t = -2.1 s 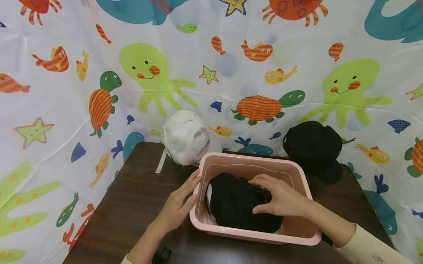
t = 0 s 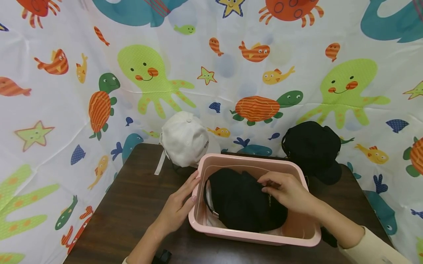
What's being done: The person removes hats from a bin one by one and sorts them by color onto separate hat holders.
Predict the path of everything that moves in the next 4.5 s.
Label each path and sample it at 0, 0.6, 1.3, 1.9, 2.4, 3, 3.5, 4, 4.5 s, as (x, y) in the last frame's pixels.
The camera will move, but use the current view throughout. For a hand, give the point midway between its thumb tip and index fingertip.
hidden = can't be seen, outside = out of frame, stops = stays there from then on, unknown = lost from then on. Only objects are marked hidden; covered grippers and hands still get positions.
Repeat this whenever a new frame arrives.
black baseball cap: (246, 201) (249, 197) (254, 189) (260, 179) (275, 168) (297, 156) (315, 143) (322, 132) (328, 127)
right hand: (258, 189) (263, 183) (272, 174) (280, 167) (297, 154) (324, 140) (349, 123) (359, 112) (366, 106)

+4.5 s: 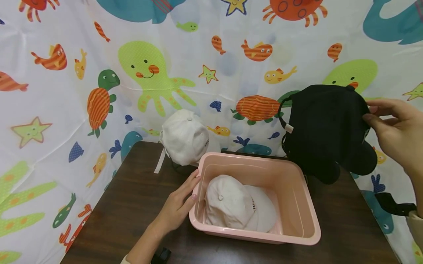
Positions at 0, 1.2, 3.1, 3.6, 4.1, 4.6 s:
black baseball cap: (330, 127) (325, 138) (317, 145) stops
right hand: (367, 107) (355, 122) (345, 140) (350, 138) (352, 136) (343, 140)

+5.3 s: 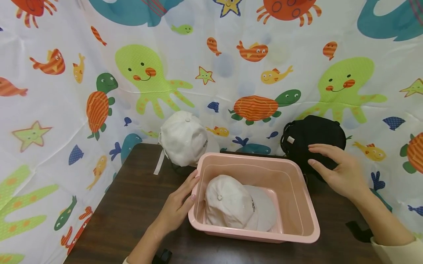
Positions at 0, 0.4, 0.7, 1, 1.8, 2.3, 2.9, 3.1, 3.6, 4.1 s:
right hand: (308, 159) (285, 169) (274, 173) (265, 178) (241, 193) (235, 197) (233, 202) (232, 201) (233, 200) (237, 200)

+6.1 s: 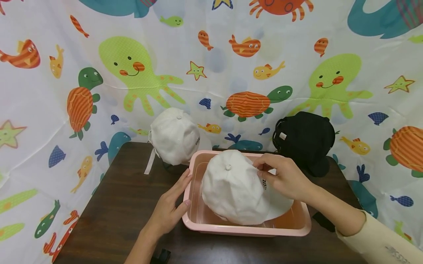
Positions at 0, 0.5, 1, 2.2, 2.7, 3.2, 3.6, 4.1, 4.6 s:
white baseball cap: (242, 188) (245, 181) (243, 164) (228, 139) (218, 131) (206, 123) (191, 117) (179, 116) (175, 122)
right hand: (254, 172) (258, 164) (259, 149) (246, 124) (235, 116) (223, 106) (208, 98) (195, 98) (189, 105)

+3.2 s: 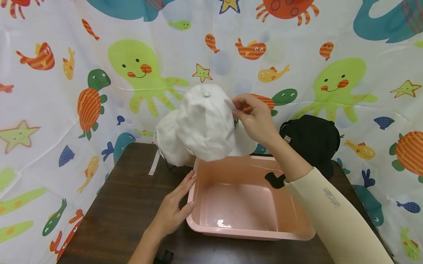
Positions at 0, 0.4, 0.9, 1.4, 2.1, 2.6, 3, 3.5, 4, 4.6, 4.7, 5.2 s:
white baseball cap: (211, 124) (197, 118) (185, 117) (181, 123) (180, 129) (180, 132) (180, 133) stops
left hand: (191, 191) (191, 191) (191, 191) (191, 191) (191, 191) (191, 191) (190, 191) (190, 191) (191, 190) (186, 182) (184, 180) unknown
right hand: (229, 108) (214, 100) (201, 100) (195, 107) (194, 115) (196, 121) (197, 123) (200, 127) (214, 121) (239, 120) (245, 122) unknown

